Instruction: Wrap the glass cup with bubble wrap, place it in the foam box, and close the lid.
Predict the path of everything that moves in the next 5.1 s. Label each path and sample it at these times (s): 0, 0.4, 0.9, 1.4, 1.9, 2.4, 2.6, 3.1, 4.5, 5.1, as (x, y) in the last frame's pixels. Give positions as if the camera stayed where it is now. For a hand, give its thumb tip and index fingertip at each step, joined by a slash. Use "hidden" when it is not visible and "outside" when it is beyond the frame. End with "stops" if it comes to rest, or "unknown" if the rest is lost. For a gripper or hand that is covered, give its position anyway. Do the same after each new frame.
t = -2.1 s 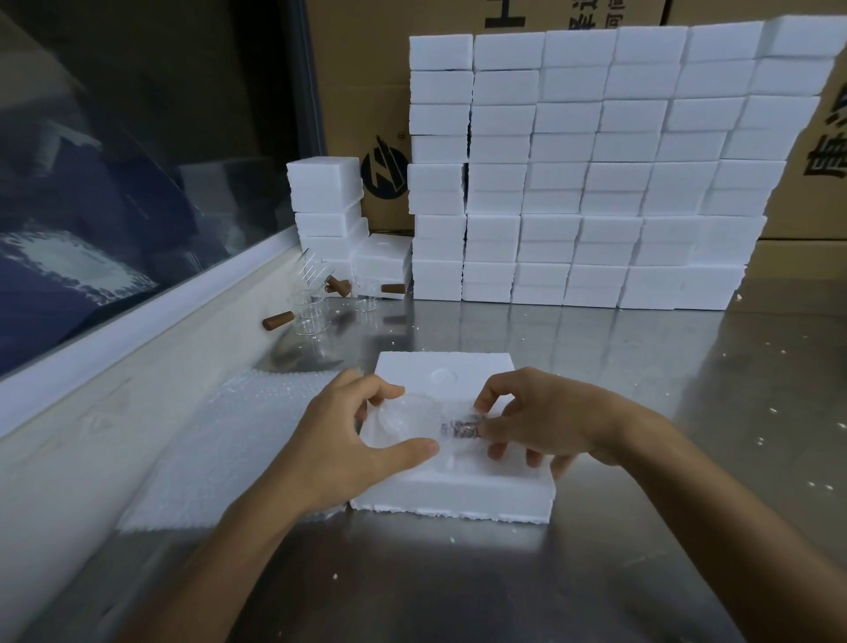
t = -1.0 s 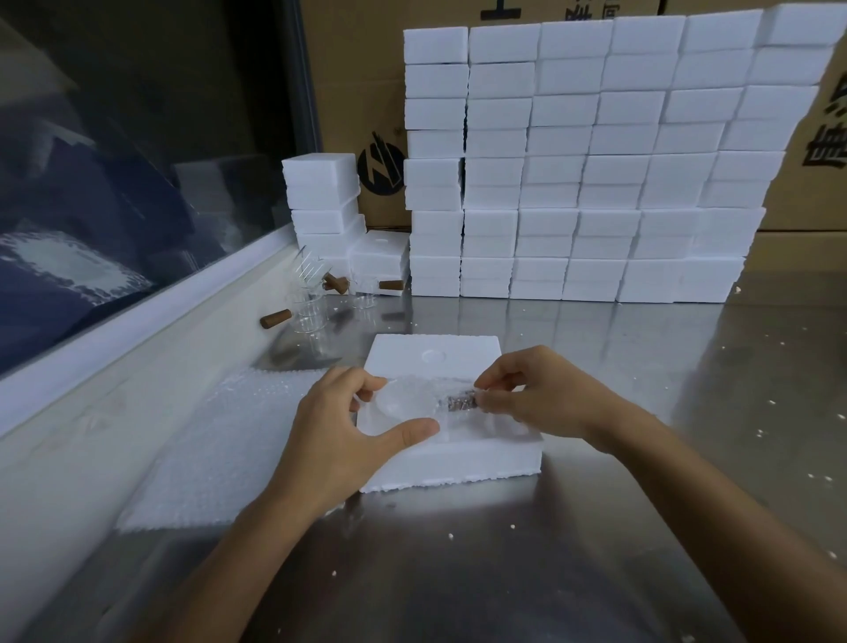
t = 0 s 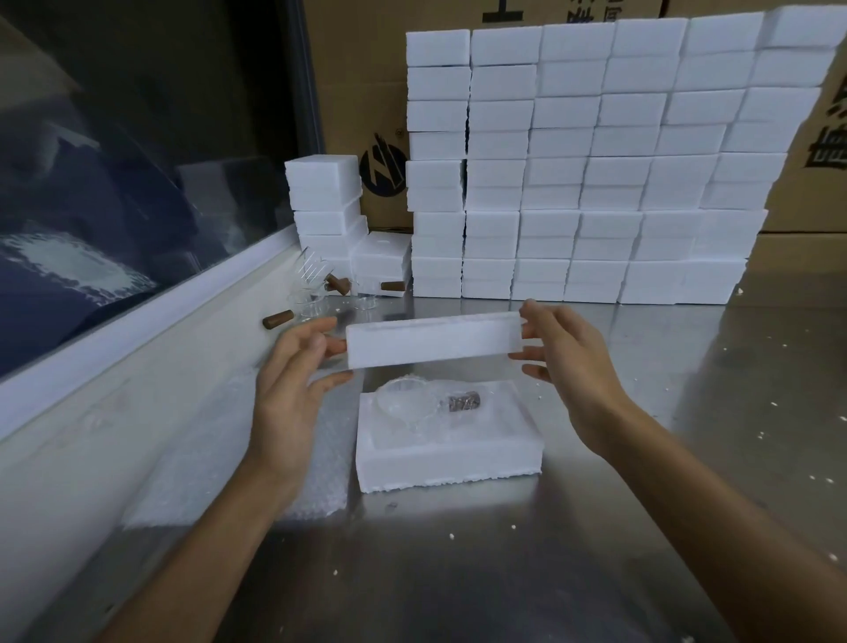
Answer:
white foam box base: (449, 441) (449, 441) (449, 441) (449, 441) (449, 441) (449, 441) (434, 467) (439, 469) (428, 429) (466, 346)
white foam lid with round mark: (434, 339) (443, 383) (446, 395) (445, 386) (446, 383) (446, 394) (437, 392) (444, 399) (438, 370) (477, 308)
left hand: (313, 342)/(339, 321) (361, 371)/(355, 348) (384, 393)/(372, 393) (427, 446)/(375, 378) (414, 426)/(385, 352) (418, 442)/(390, 366) (403, 442)/(381, 370) (398, 459)/(386, 376) (391, 406)/(376, 350) (390, 425)/(382, 399)
right hand: (532, 298)/(516, 312) (512, 340)/(507, 349) (520, 375)/(511, 369) (488, 394)/(491, 350) (489, 412)/(507, 360) (483, 430)/(504, 364) (473, 438)/(495, 358) (484, 450)/(501, 370) (464, 422)/(466, 372) (507, 341)/(492, 301)

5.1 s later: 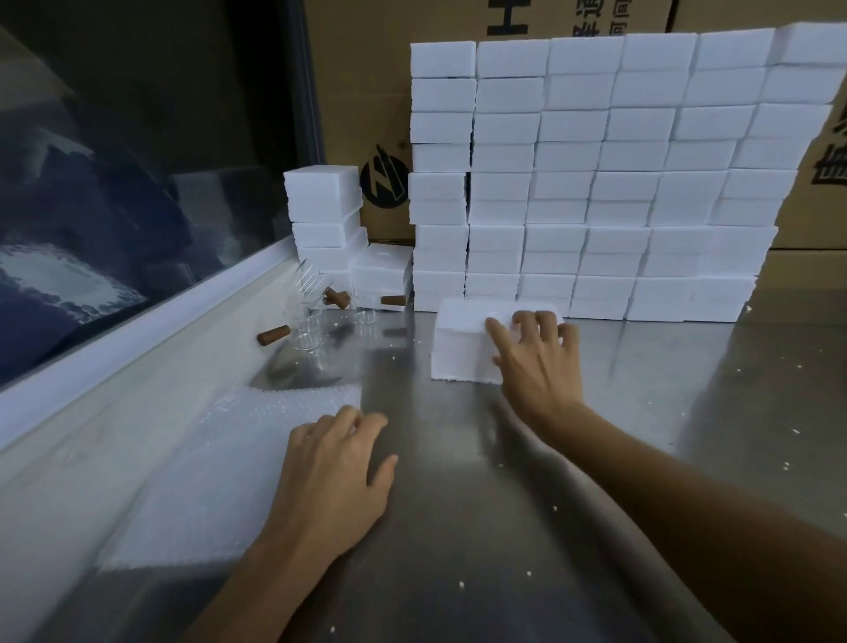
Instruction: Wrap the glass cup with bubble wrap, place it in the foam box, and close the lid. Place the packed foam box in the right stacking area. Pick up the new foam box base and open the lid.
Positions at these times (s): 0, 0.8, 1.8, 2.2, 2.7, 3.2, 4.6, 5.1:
white foam box base: (471, 366) (477, 321) hidden hidden (502, 331) stops
white foam lid with round mark: (482, 325) (496, 290) (503, 294) stops
white foam box base: (323, 209) (323, 209) (323, 209) (327, 227) (334, 260) (346, 315) (456, 467) (454, 501)
plain white foam lid: (322, 182) (322, 182) (322, 182) (328, 199) (340, 230) (359, 277) (454, 394) (449, 380)
left hand: (392, 454)/(384, 425) (392, 469)/(385, 463) unknown
right hand: (514, 362)/(499, 319) (495, 341)/(493, 294) unknown

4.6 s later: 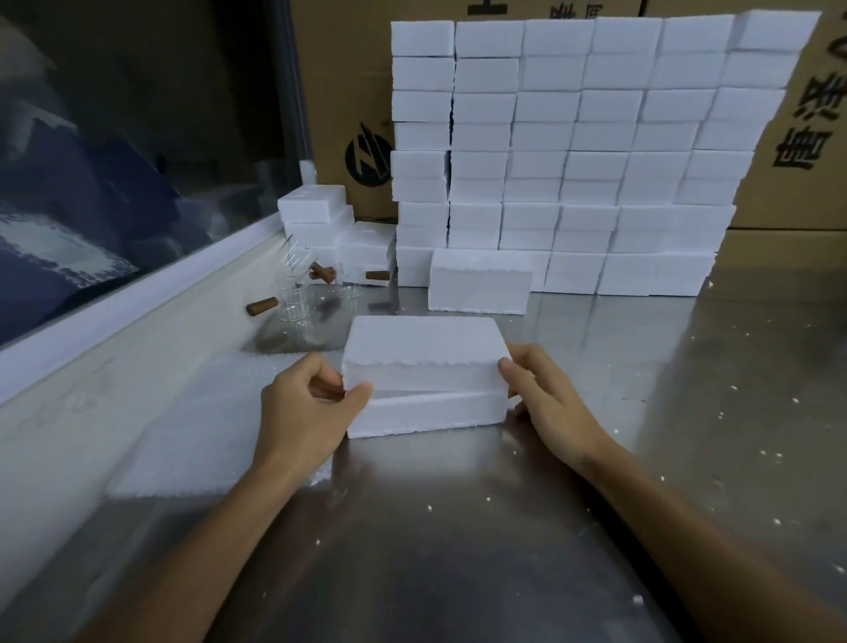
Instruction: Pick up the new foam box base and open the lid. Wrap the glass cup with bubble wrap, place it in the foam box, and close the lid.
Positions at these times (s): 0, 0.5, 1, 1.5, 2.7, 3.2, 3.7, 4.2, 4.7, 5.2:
white foam box base: (427, 412) (420, 444) stops
plain white foam lid: (427, 351) (424, 339) (415, 361) stops
glass cup with wooden handle: (299, 260) (299, 260) (299, 260) (299, 260) (299, 260) (296, 255) (286, 244) (379, 378) (412, 388) (419, 392)
left hand: (364, 384)/(343, 393) (358, 375)/(350, 374) (357, 387)/(330, 419) (354, 387)/(327, 425) (366, 387)/(373, 356) (358, 388)/(371, 389) (365, 378)/(379, 362) (409, 408)/(388, 320) (426, 433)/(403, 358) (412, 421)/(405, 338)
right hand: (503, 358)/(491, 355) (499, 354)/(483, 355) (482, 372)/(478, 399) (495, 373)/(489, 398) (326, 327)/(325, 294) (278, 270)/(297, 242) (274, 253)/(283, 241) (394, 360)/(371, 348) (404, 431)/(428, 337) (431, 425)/(439, 354)

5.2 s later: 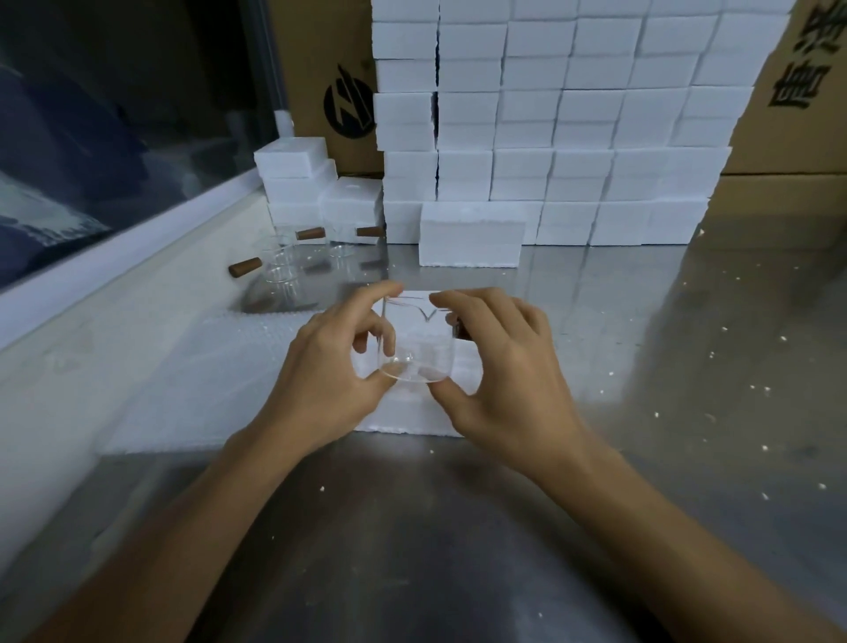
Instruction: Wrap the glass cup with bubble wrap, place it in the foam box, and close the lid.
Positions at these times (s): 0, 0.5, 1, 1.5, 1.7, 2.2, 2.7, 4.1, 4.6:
glass cup with wooden handle: (417, 339) (448, 316) (461, 312) (461, 310) (458, 314) (460, 307) (483, 301) (464, 309) (464, 299)
clear bubble wrap bag: (214, 379) (252, 378) (302, 262) (297, 368) (251, 374) (312, 334) (338, 322) (421, 281) (444, 308)
left hand: (410, 370)/(400, 284) (291, 343)/(285, 353) (268, 293)/(286, 299) (315, 315)/(325, 328) (405, 352)/(359, 345) (326, 311)/(322, 309) (335, 321)/(345, 312) (416, 369)/(449, 272) (394, 307)/(371, 272)
right hand: (430, 371)/(436, 299) (447, 355)/(476, 277) (466, 352)/(478, 269) (468, 351)/(480, 268) (466, 354)/(473, 272) (452, 348)/(483, 297) (445, 340)/(493, 310) (476, 288)/(450, 276) (474, 293)/(453, 272)

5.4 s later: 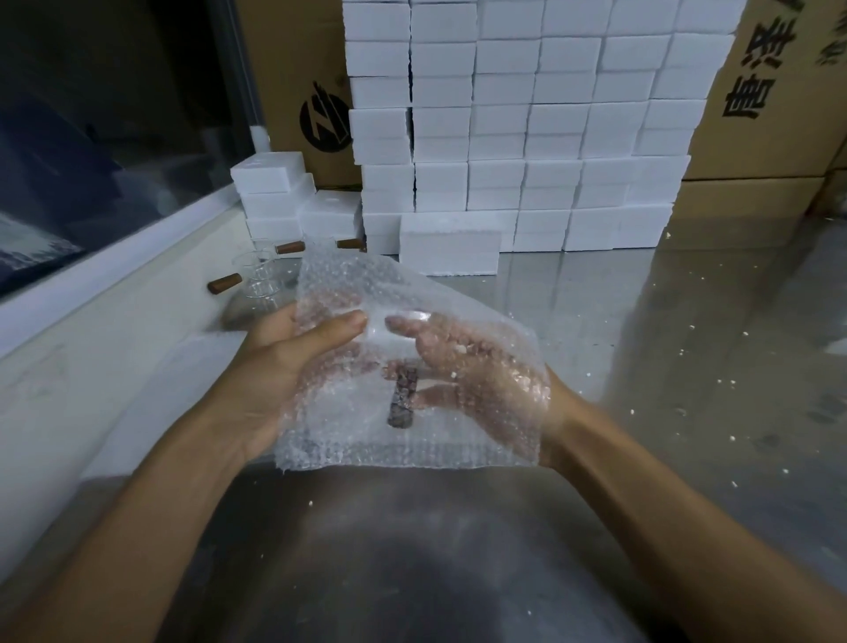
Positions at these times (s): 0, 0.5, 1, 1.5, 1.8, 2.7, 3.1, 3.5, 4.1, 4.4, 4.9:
glass cup with wooden handle: (405, 345) (396, 349) (347, 337) (379, 340) (413, 337) (390, 351) (414, 361) (423, 366) (431, 371) (429, 377) (412, 355)
clear bubble wrap bag: (410, 369) (425, 378) (397, 341) (421, 279) (453, 276) (399, 307) (415, 317) (422, 323) (438, 355) (436, 363) (415, 334)
left hand: (372, 326)/(365, 293) (406, 354)/(407, 321) (361, 307)/(370, 292) (372, 292)/(377, 267) (418, 333)/(407, 310) (412, 348)/(431, 301) (428, 373)/(435, 294) (413, 352)/(415, 284) (431, 362)/(423, 379) (456, 375)/(408, 414) (429, 329)/(411, 306)

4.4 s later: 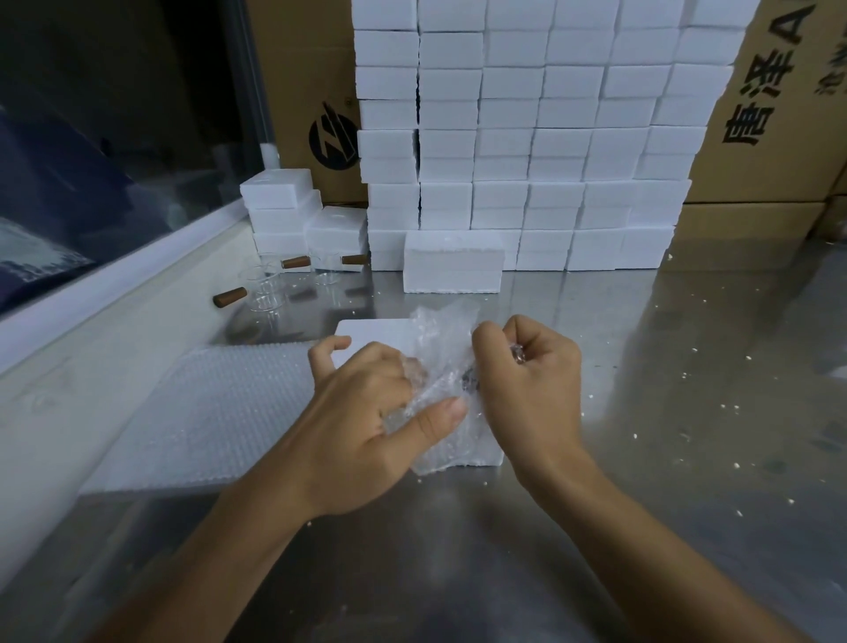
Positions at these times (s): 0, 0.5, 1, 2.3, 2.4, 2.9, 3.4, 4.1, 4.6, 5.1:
glass cup with wooden handle: (431, 398) (415, 376) (385, 371) (408, 376) (408, 376) (408, 384) (442, 410) (396, 342) (389, 370) (366, 376)
clear bubble wrap bag: (439, 384) (419, 354) (385, 354) (409, 379) (410, 378) (409, 383) (444, 410) (401, 340) (393, 369) (370, 376)
left hand: (459, 398)/(410, 435) (433, 351)/(415, 327) (446, 383)/(400, 339) (359, 333)/(407, 362) (366, 347)/(410, 365) (394, 393)/(408, 341) (432, 467)/(434, 373) (395, 383)/(376, 298) (410, 407)/(372, 341) (386, 392)/(363, 331)
right hand: (486, 329)/(509, 372) (457, 318)/(447, 364) (422, 354)/(393, 368) (422, 378)/(399, 362) (420, 379)/(403, 366) (408, 405)/(390, 360) (444, 471)/(436, 418) (465, 329)/(463, 305) (448, 358)/(451, 343) (431, 379)/(425, 356)

